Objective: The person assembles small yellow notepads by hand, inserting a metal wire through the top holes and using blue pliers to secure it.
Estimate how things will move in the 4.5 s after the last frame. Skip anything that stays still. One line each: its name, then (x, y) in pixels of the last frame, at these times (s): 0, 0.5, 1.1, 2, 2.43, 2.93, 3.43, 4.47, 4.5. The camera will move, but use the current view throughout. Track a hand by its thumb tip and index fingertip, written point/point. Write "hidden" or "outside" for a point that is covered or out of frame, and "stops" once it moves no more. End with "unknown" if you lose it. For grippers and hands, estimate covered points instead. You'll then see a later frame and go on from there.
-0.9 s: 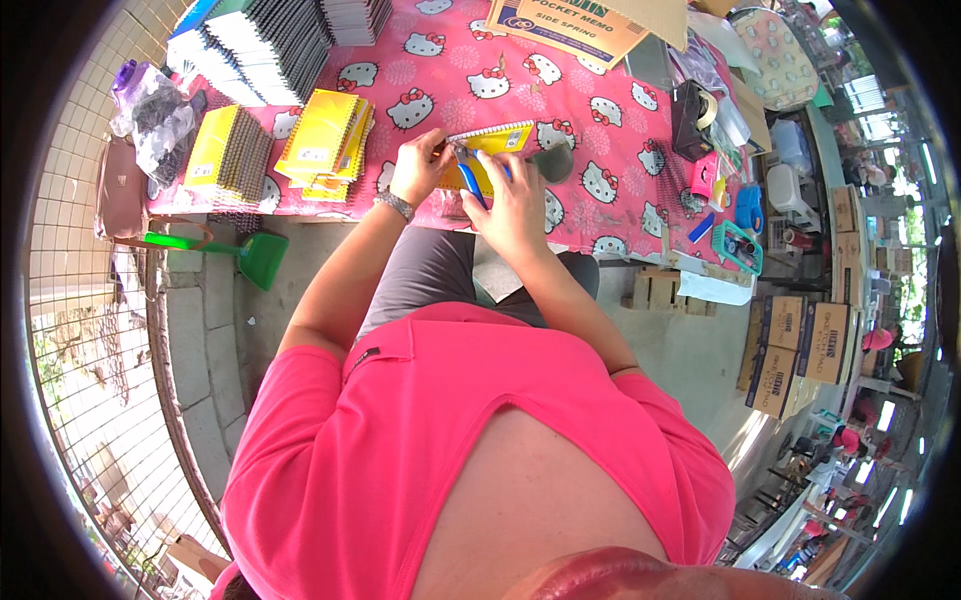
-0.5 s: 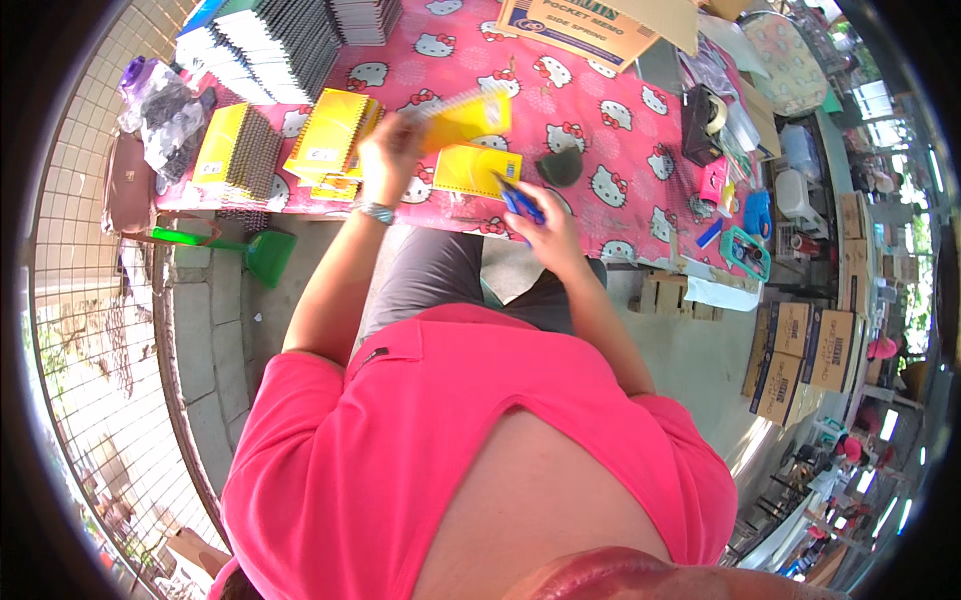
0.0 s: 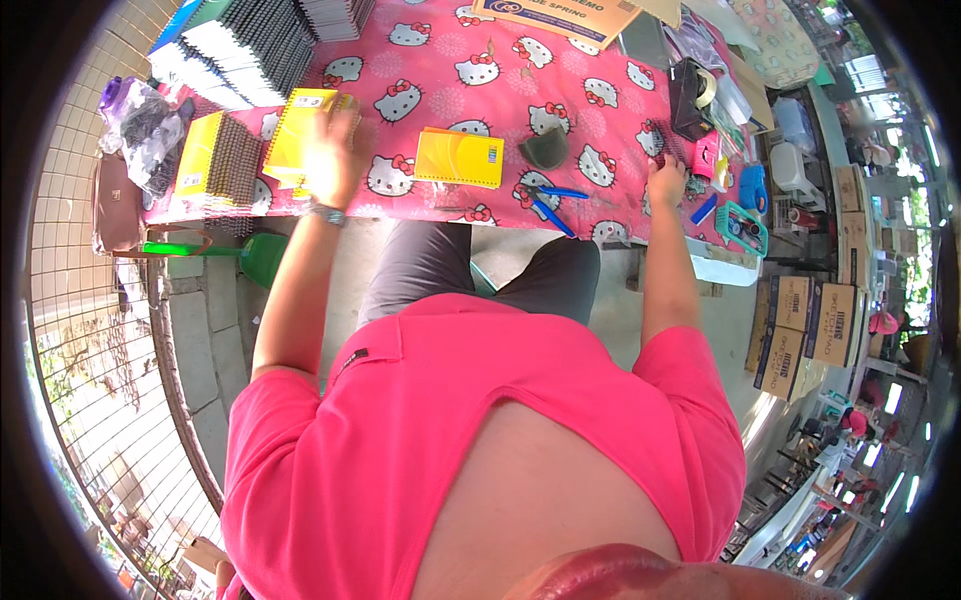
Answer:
yellow spiral notepad: (458, 157) (473, 161) (480, 163) (483, 161) (477, 163) (475, 165) (469, 164) stops
metal spiral wire: (659, 154) (608, 150) (510, 149) (507, 133) (485, 155) stops
dark gray-green pad: (544, 147) (544, 147) (544, 147) (521, 149) (510, 150) (515, 145) (508, 140) (490, 144) (488, 142)
left hand: (367, 129)/(359, 107) (457, 169)/(474, 157) (483, 154)/(486, 141) (482, 162)/(484, 148) (482, 169)/(473, 145) (479, 170)/(476, 138) (469, 155)/(464, 134) stops
right hand: (656, 159)/(667, 155) (603, 149)/(600, 130) (522, 156)/(515, 146) (519, 144)/(524, 130) (527, 161)/(506, 146) (531, 152)/(504, 131) (514, 155)/(515, 151) (512, 157)/(519, 148) (506, 156)/(510, 147)

